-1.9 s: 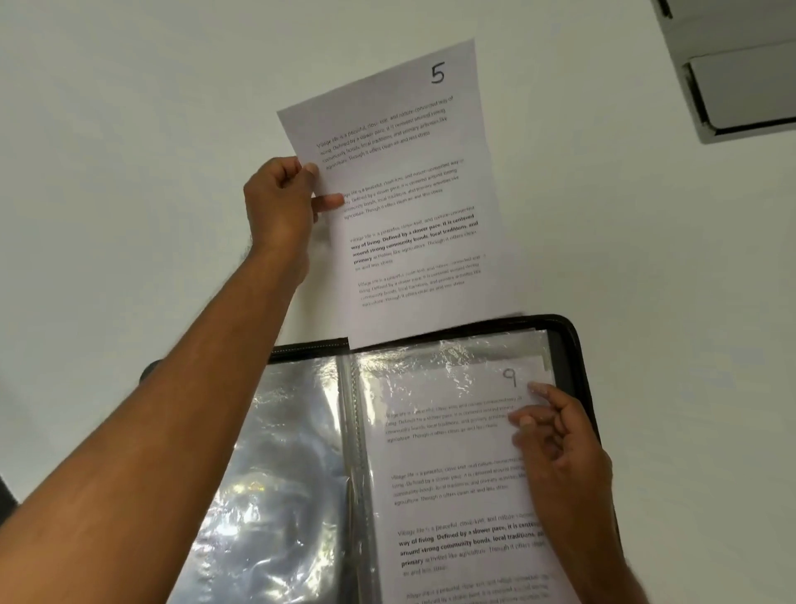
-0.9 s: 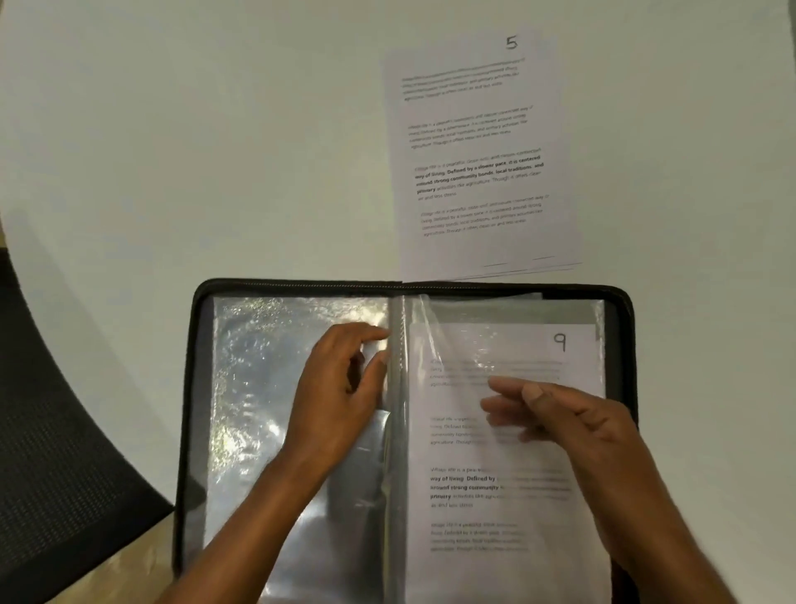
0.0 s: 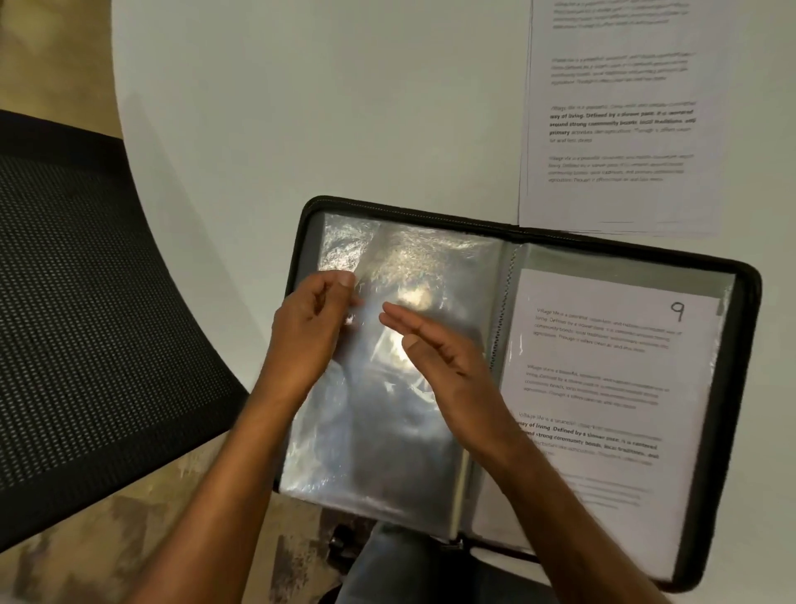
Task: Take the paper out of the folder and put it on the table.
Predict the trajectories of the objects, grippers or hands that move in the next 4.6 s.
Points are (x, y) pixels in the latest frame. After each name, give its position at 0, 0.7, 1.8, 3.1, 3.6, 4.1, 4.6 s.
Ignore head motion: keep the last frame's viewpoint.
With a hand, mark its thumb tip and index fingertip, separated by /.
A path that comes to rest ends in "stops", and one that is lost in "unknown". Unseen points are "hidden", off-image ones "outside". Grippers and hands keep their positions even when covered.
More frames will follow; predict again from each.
printed sheet marked 9: (595, 411) (595, 411) (595, 411) (649, 263) (620, 252) (637, 180) (619, 119)
clear plastic sleeve: (597, 399) (597, 399) (611, 407) (596, 401) stops
left hand: (340, 271)/(358, 279) (403, 303)/(352, 233) (561, 267)/(603, 279) (633, 126)/(642, 122) (567, 181)/(545, 157) (551, 138)/(545, 149) (557, 65)/(553, 44)
right hand: (406, 340)/(387, 307) (635, 336)/(687, 289) (731, 354)/(759, 318) (707, 350)/(719, 324) (708, 347)/(713, 330) (711, 339)/(718, 323) (714, 335)/(719, 317)

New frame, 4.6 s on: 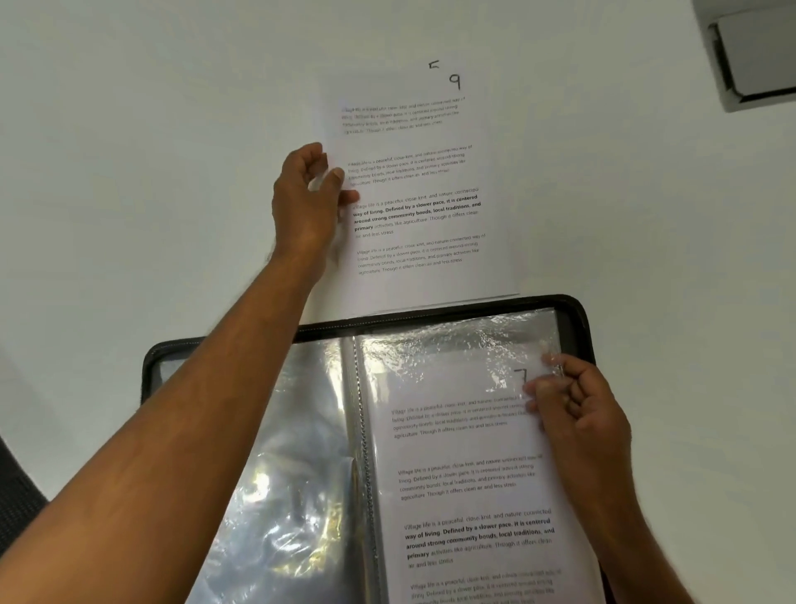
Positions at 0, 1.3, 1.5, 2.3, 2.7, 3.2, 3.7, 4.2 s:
clear plastic sleeve: (473, 473) (408, 502) (339, 525) (271, 498) stops
left hand: (332, 174)/(325, 156) (297, 391)/(308, 380) (250, 390)/(283, 389) (184, 409)/(181, 412) (264, 426)/(225, 382) (395, 360)/(386, 316) (396, 356)/(425, 358) (426, 351)/(440, 342)
right hand: (548, 378)/(547, 358) (383, 424)/(353, 432) (308, 464)/(285, 439) (316, 494)/(311, 431) (487, 394)/(532, 332) (510, 380)/(513, 345) (529, 385)/(566, 336) (557, 392)/(546, 362)

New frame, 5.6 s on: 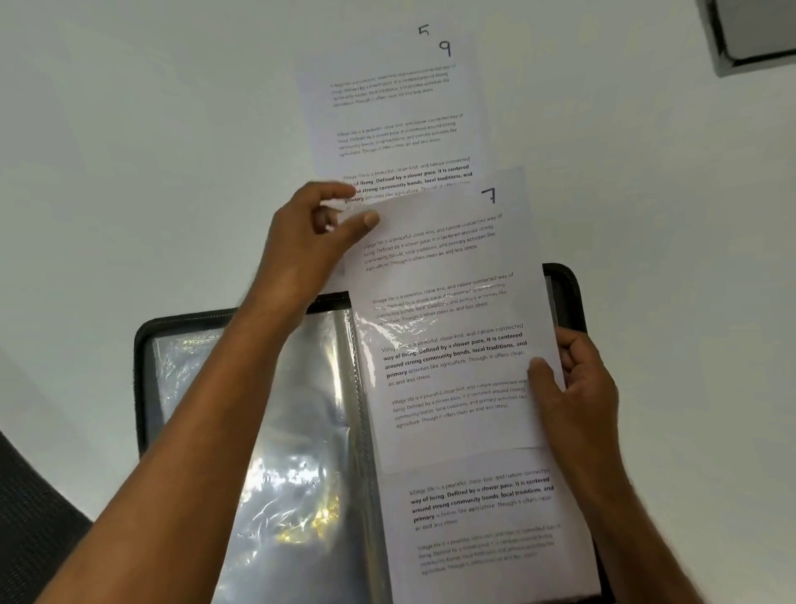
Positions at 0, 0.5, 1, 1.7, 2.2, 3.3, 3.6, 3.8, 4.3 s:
printed sheet marked 7: (448, 324) (444, 303) (415, 165) (408, 173) stops
clear plastic sleeve: (466, 442) (466, 436) (470, 422) (471, 432) (441, 457) (259, 474) (267, 473) stops
left hand: (374, 212)/(356, 193) (352, 255)/(358, 241) (321, 137)/(331, 133) (321, 192)/(319, 164) (321, 356)/(325, 343) (183, 385)/(206, 387) (196, 398)/(207, 400) (201, 395)/(187, 386) (323, 374)/(299, 330)
right hand: (537, 362)/(540, 336) (536, 359)/(539, 334) (530, 356)/(535, 335) (530, 351)/(529, 331) (464, 377)/(436, 381) (243, 396)/(235, 386) (321, 395)/(306, 370) (417, 377)/(418, 336) (498, 353)/(537, 304)

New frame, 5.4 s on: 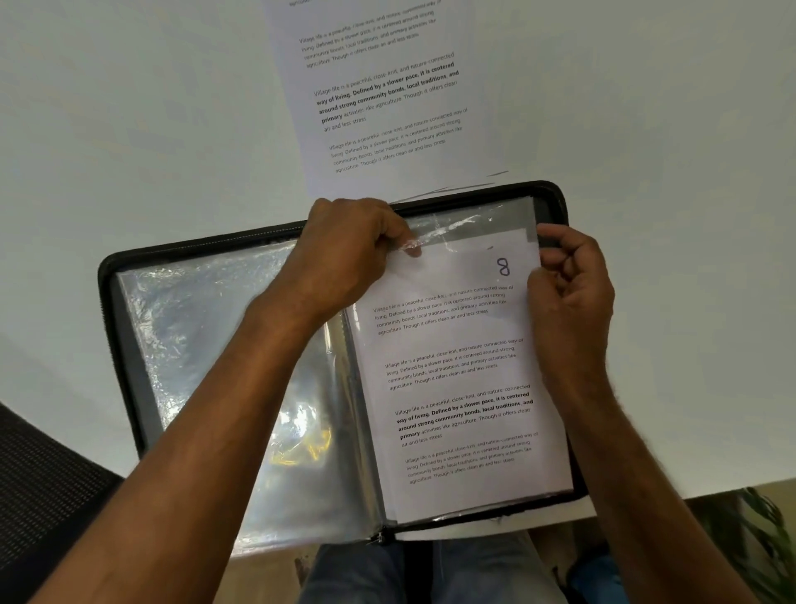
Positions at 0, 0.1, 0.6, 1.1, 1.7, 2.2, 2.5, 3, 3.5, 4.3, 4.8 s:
printed sheet marked 8: (458, 377) (458, 377) (461, 380) (462, 380) (458, 338) (436, 233) (433, 236) (424, 170) (387, 55) (392, 81) (392, 81)
clear plastic sleeve: (458, 364) (460, 363) (461, 365) (464, 365) (463, 362) (455, 360) (458, 361) (457, 359) (453, 350) (452, 361) (350, 389)
left hand: (387, 240)/(415, 244) (399, 241)/(420, 238) (432, 256)/(439, 252) (445, 254)/(450, 240) (435, 203)/(438, 205) (395, 86)/(385, 85) (335, 166)/(315, 142) (304, 127)/(315, 138) (275, 18)/(282, 17) (297, 243)/(304, 225) (271, 296)/(294, 298)
right hand: (537, 274)/(543, 233) (539, 276)/(542, 235) (547, 274)/(541, 237) (549, 274)/(554, 239) (558, 267)/(553, 245) (531, 274)/(533, 255) (532, 273)/(533, 254) (530, 271)/(533, 252) (527, 270)/(529, 253) (506, 273)/(487, 270) (329, 299)/(299, 315)

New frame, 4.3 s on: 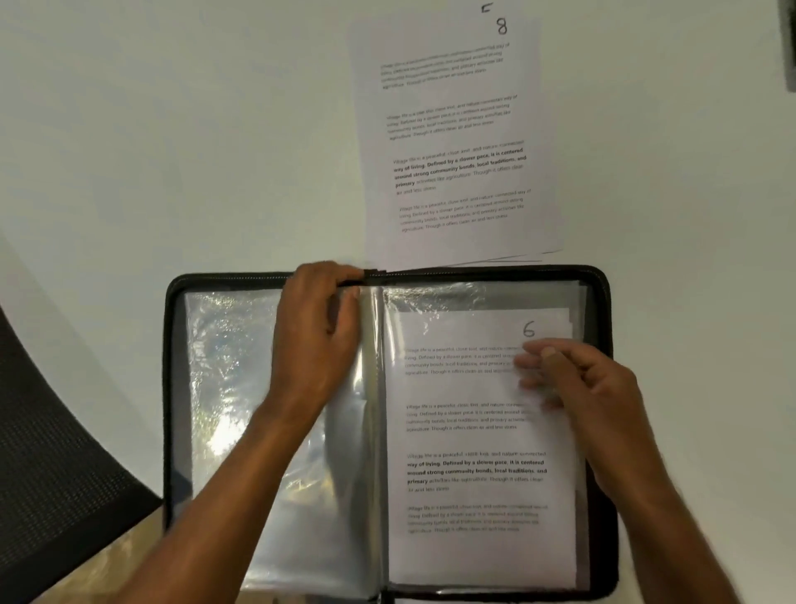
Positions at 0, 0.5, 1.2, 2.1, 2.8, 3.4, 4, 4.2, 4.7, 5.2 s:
printed sheet marked 6: (479, 442) (479, 442) (479, 442) (479, 442) (479, 442) (479, 442) (474, 441) (476, 440) (484, 351) (475, 288)
clear plastic sleeve: (479, 430) (380, 446) (268, 448) (285, 434) stops
left hand: (350, 294)/(359, 278) (319, 340)/(338, 344) (191, 338)/(250, 344) (274, 366)/(211, 321) (435, 305)/(440, 283) (418, 307)/(445, 320) (459, 298)/(472, 296) (460, 312)/(471, 308) (458, 233)/(461, 230) (411, 180)/(387, 150)
right hand: (544, 352)/(526, 346) (377, 356)/(346, 366) (276, 367)/(251, 365) (514, 356)/(548, 307) (524, 355)/(527, 322) (565, 357)/(587, 321) (579, 364)/(578, 331) (579, 365)/(577, 329) (572, 361)/(584, 331) (569, 360)/(579, 331)

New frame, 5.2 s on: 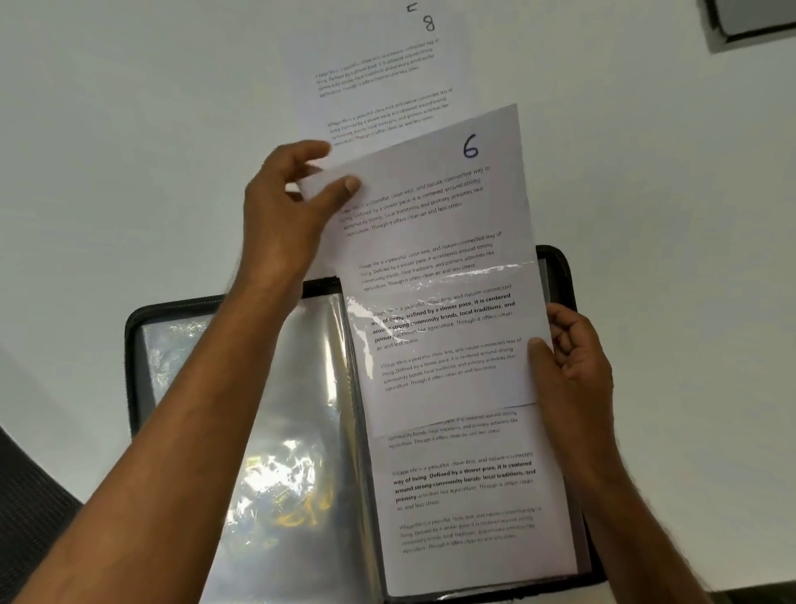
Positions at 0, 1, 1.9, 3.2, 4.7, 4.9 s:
printed sheet marked 6: (433, 280) (419, 223) (404, 161) stops
clear plastic sleeve: (460, 426) (463, 428) (464, 429) (252, 460) (246, 454) (246, 454)
left hand: (351, 181)/(325, 154) (330, 215)/(326, 231) (311, 208)/(312, 185) (93, 377)/(198, 374) (399, 297)/(406, 284) (391, 300)/(408, 300)
right hand: (537, 341)/(543, 310) (534, 345)/(542, 315) (529, 346)/(528, 318) (228, 467)/(221, 443) (495, 339)/(492, 305) (515, 334)/(545, 288)

